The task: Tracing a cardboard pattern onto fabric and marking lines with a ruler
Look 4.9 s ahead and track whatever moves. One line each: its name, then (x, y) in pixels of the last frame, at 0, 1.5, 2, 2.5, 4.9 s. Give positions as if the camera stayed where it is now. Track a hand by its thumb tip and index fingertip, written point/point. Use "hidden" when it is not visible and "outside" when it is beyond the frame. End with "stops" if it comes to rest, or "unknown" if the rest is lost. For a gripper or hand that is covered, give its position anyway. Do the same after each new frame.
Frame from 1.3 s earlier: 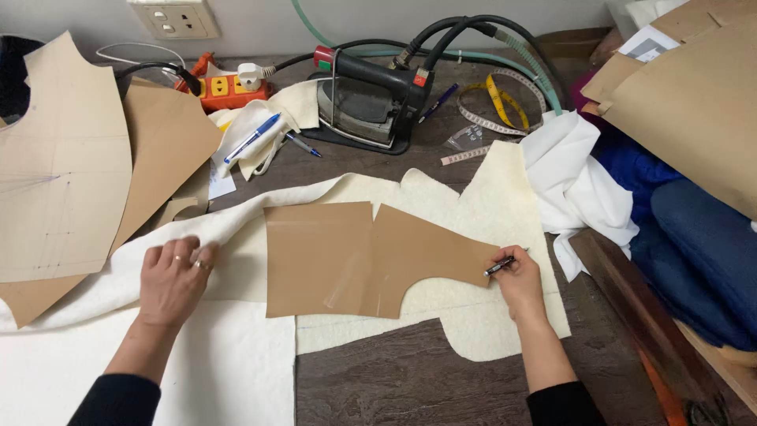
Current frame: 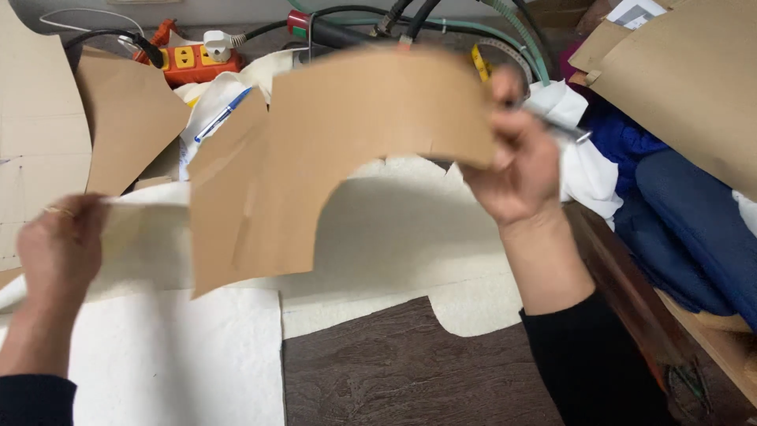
taped brown cardboard pattern piece: (325, 148) (316, 269) stops
black pen: (546, 122) (572, 287) (554, 287) (554, 292) (595, 373)
large cream fabric: (225, 302) (193, 273) (192, 273) (189, 310) (217, 305)
right hand: (489, 126)/(499, 105) (541, 283)/(563, 277) (536, 287)/(549, 281) (539, 290)/(547, 288) (580, 364)/(588, 364)

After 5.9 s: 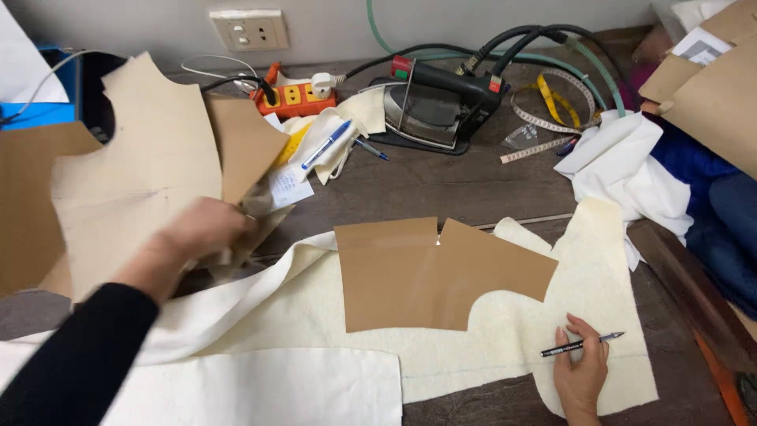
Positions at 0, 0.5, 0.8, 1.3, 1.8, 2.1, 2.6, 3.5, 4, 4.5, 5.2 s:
taped brown cardboard pattern piece: (432, 275) (432, 275) (432, 275) (432, 275) (470, 280) (443, 270) (434, 293) (433, 292) (437, 296) (426, 294) (426, 291)
black pen: (581, 344) (579, 340) (582, 341) (581, 341) (570, 289) (447, 223) (401, 216) (486, 252) (530, 284) (594, 335) (621, 330)
large cream fabric: (310, 325) (309, 326) (309, 332) (325, 338) (315, 321) (296, 323) (293, 322) (319, 318) (321, 326) stops
left hand: (250, 231)/(238, 247) (300, 296)/(275, 253) (251, 276)/(252, 258) (305, 285)/(317, 236) (293, 257)/(286, 233) (242, 280)/(231, 275) (237, 216)/(228, 213) (356, 255)/(351, 221) (390, 278)/(383, 243) (390, 345)/(370, 310) (389, 341)/(364, 305)
right hand: (560, 334)/(568, 328) (561, 330)/(567, 324) (564, 333)/(569, 324) (562, 334)/(569, 326) (551, 286)/(555, 280) (430, 229)/(432, 215) (389, 237)/(392, 213) (469, 255)/(470, 238) (510, 284)/(511, 264) (572, 331)/(579, 305) (602, 324)/(602, 308)

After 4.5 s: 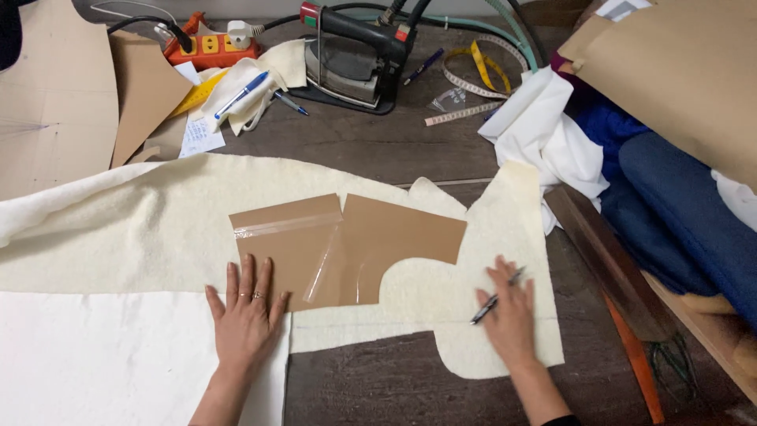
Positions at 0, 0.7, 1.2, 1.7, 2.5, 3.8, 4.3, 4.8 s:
taped brown cardboard pattern piece: (336, 251) (337, 250) (335, 251) (334, 247) (403, 299) (424, 285) (439, 234) (458, 254)
black pen: (497, 296) (521, 290) (472, 279) (487, 275) (597, 288) (517, 313) (498, 327) (538, 356)
left hand: (288, 298)/(267, 260) (287, 293)/(263, 256) (260, 284)/(227, 260) (241, 269)/(239, 267) (245, 320)/(252, 319) (359, 296)/(320, 247) (511, 327)/(494, 269) (496, 299)/(428, 202)
right hand: (476, 292)/(486, 266) (505, 284)/(505, 268) (457, 274)/(456, 263) (469, 268)/(472, 252) (581, 274)/(580, 278) (470, 294)/(473, 246) (472, 303)/(485, 261) (486, 312)/(479, 291)

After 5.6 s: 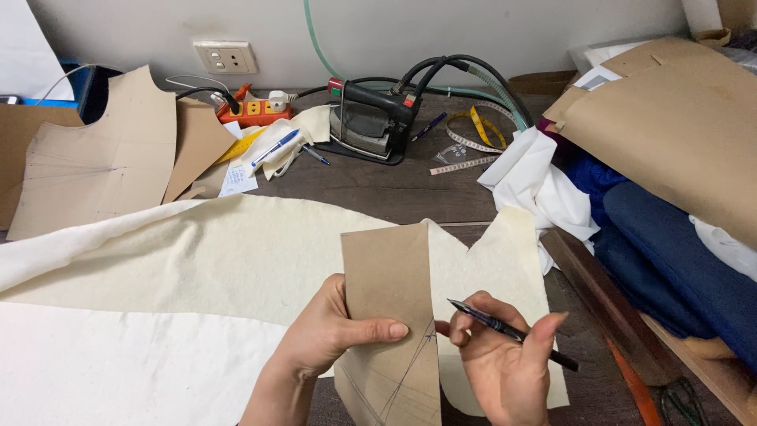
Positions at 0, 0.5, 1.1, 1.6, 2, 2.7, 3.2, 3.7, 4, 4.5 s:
black pen: (512, 334) (499, 319) (500, 317) (499, 318) stops
right hand: (559, 319)/(479, 303) (485, 319)/(467, 320) (483, 322)/(476, 329) (482, 324)/(473, 329) (480, 325)/(473, 331) stops

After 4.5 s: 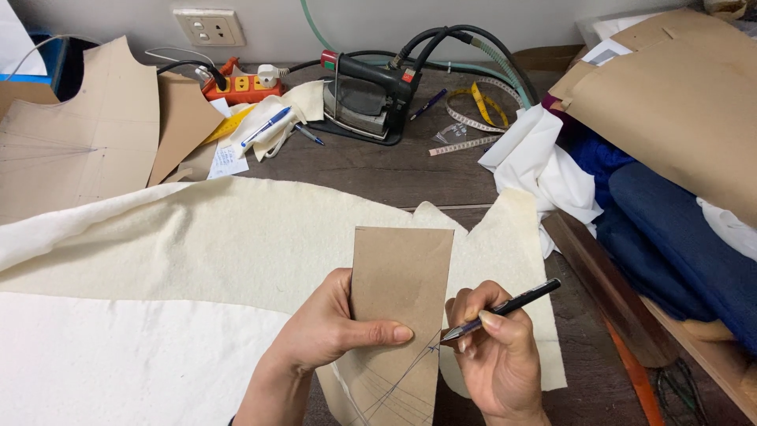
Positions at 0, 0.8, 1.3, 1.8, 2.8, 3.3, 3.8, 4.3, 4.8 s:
taped brown cardboard pattern piece: (393, 331) (391, 331) (431, 326) (399, 298) (399, 320) (481, 347) (419, 298) (390, 299) (386, 253)
black pen: (500, 311) (499, 311) (581, 332) (546, 332) (551, 338) (682, 353) (639, 374) (516, 410) (496, 382)
left hand: (407, 335)/(411, 309) (406, 336)/(412, 310) (424, 319)/(429, 314) (439, 385)/(458, 371) (468, 407)/(468, 322) (437, 312)/(424, 306) (350, 286)/(339, 287) (325, 320)/(318, 304) (297, 382)/(339, 341)
right hand: (482, 316)/(472, 322) (482, 316)/(471, 320) (551, 309)/(533, 286) (517, 320)/(501, 290) (487, 331)/(497, 293) (589, 335)/(587, 317) (618, 366)/(583, 261) (478, 403)/(465, 351) (475, 376)/(450, 353)

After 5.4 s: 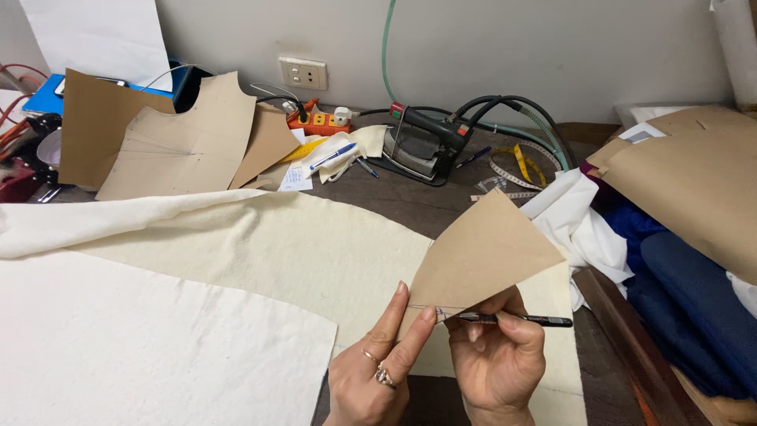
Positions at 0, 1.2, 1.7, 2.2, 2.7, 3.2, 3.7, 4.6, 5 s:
taped brown cardboard pattern piece: (467, 266) (344, 253) (359, 271) (451, 297) (427, 316) (420, 311) (401, 310) (415, 273) (411, 274)
black pen: (515, 319) (519, 357) (519, 347) (614, 353) (590, 339) (587, 338) (570, 345) (498, 372) (539, 369)
left hand: (388, 341)/(428, 313) (262, 258)/(231, 226) (270, 256)/(242, 223) (347, 304)/(346, 317) (326, 282)/(300, 309) (307, 287)/(319, 310) (300, 305)/(301, 295) (473, 362)/(456, 313) (446, 387)/(459, 331)
right hand: (503, 319)/(489, 316) (494, 352)/(488, 327) (490, 344)/(486, 319) (558, 305)/(577, 297) (544, 302)/(553, 297) (544, 303)/(546, 297) (518, 322)/(529, 308) (469, 347)/(464, 332) (518, 352)/(502, 314)

